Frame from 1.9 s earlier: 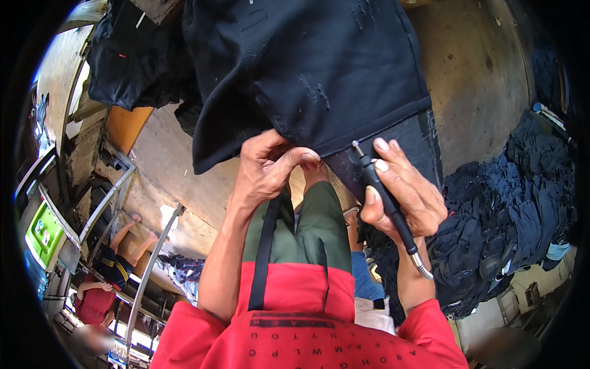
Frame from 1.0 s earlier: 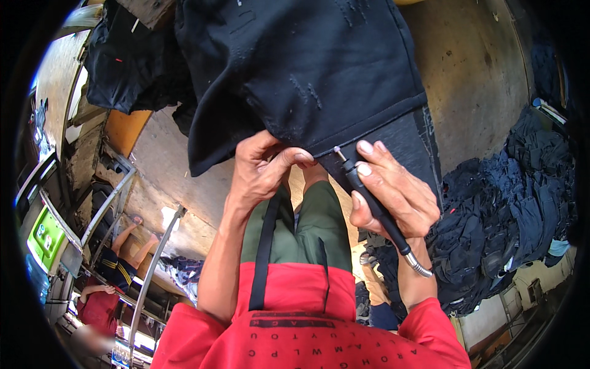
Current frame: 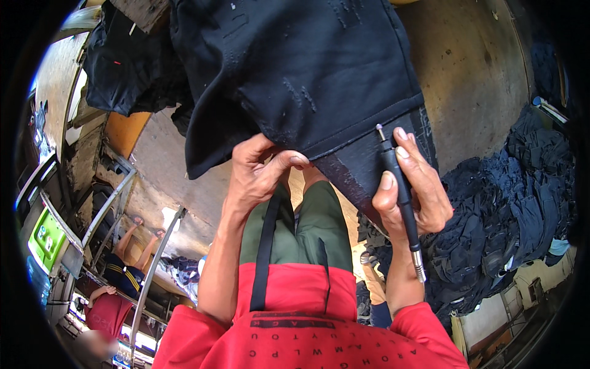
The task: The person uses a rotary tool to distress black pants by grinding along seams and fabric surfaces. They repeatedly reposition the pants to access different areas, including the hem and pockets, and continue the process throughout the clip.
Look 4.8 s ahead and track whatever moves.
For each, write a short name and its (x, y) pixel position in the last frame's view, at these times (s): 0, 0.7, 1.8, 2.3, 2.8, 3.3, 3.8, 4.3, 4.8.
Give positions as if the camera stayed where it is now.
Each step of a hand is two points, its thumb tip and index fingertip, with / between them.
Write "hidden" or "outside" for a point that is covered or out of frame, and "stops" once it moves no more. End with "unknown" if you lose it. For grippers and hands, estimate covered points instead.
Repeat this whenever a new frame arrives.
black pants: (297, 76) (281, 40) (368, 161) (409, 178) (373, 124) (379, 126) (386, 127) (388, 132) (390, 133)
black rotary tool with flexible shaft: (401, 192) (455, 197) (444, 206) (494, 227) (422, 205) (420, 209) (389, 230) stops
left hand: (293, 151)/(299, 139) (212, 142)/(202, 120) (289, 117)/(260, 103) (395, 137)/(380, 123) (335, 153)/(315, 111) (347, 174)/(358, 130) (338, 188)/(334, 129) (332, 190)/(333, 126) (340, 192)/(328, 124)
right hand: (389, 170)/(401, 144) (461, 151)/(451, 135) (430, 187)/(441, 183) (495, 200)/(504, 198) (417, 178)/(424, 152) (413, 186)/(420, 162) (372, 208)/(378, 193) (361, 214)/(367, 196) (367, 212)/(372, 192)

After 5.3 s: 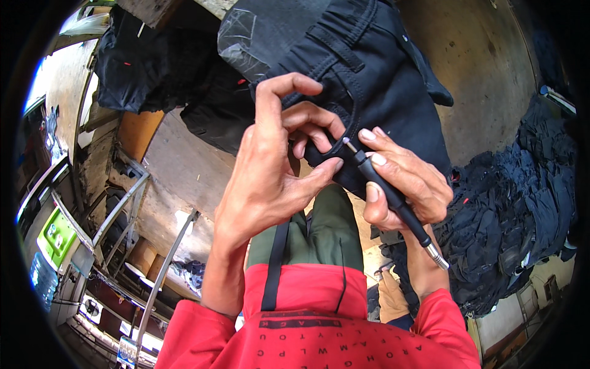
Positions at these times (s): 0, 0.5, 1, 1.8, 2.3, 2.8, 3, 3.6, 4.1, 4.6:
black pants: (380, 92) (381, 89) (382, 87) (377, 89) (380, 93) (371, 104) (372, 77) (287, 13) (293, 20) (297, 17)
black rotary tool with flexible shaft: (391, 196) (395, 191) (399, 184) (401, 174) (399, 182) (470, 206) (422, 191) (347, 124) (310, 137) (440, 121)
left hand: (339, 163)/(309, 88) (340, 167)/(306, 89) (343, 169)/(301, 91) (334, 160)/(297, 94) (342, 168)/(297, 86) (320, 118)/(224, 35) (353, 126)/(298, 43) (244, 10)/outside (236, 50)/(231, 29) outside
right hand: (373, 175)/(375, 152) (376, 171)/(382, 147) (380, 164)/(386, 142) (380, 155)/(390, 131) (386, 161)/(390, 137) (468, 182)/(467, 154) (391, 169)/(423, 158) (308, 102)/(330, 79) (300, 125)/(276, 105) (391, 60)/(432, 59)

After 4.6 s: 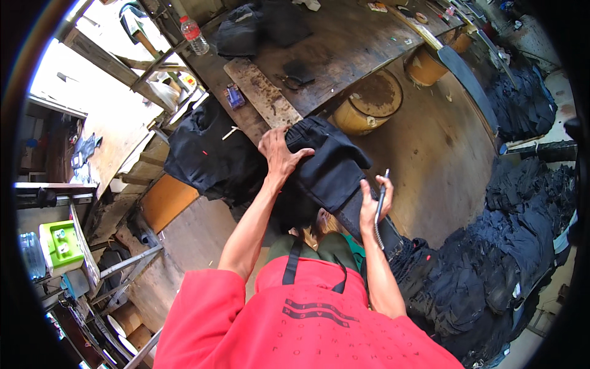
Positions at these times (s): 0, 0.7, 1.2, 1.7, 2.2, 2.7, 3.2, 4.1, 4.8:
black rotary tool with flexible shaft: (381, 203) (387, 203) (329, 199) (326, 195) (328, 199) (329, 196) (332, 200) (337, 206) (347, 209)
left hand: (312, 152)/(286, 129) (303, 172)/(294, 174) (303, 168)/(294, 165) (304, 169)/(295, 167) (304, 168)/(293, 166) (303, 166)/(294, 166) (304, 166)/(295, 166) (307, 167)/(290, 173) (321, 140)/(307, 132)
right hand: (360, 183)/(376, 179) (366, 189)/(380, 184) (320, 194)/(320, 181) (318, 189)/(316, 178) (321, 193)/(318, 182) (323, 191)/(320, 179) (325, 195)/(322, 183) (330, 200)/(328, 188) (339, 205)/(336, 193)

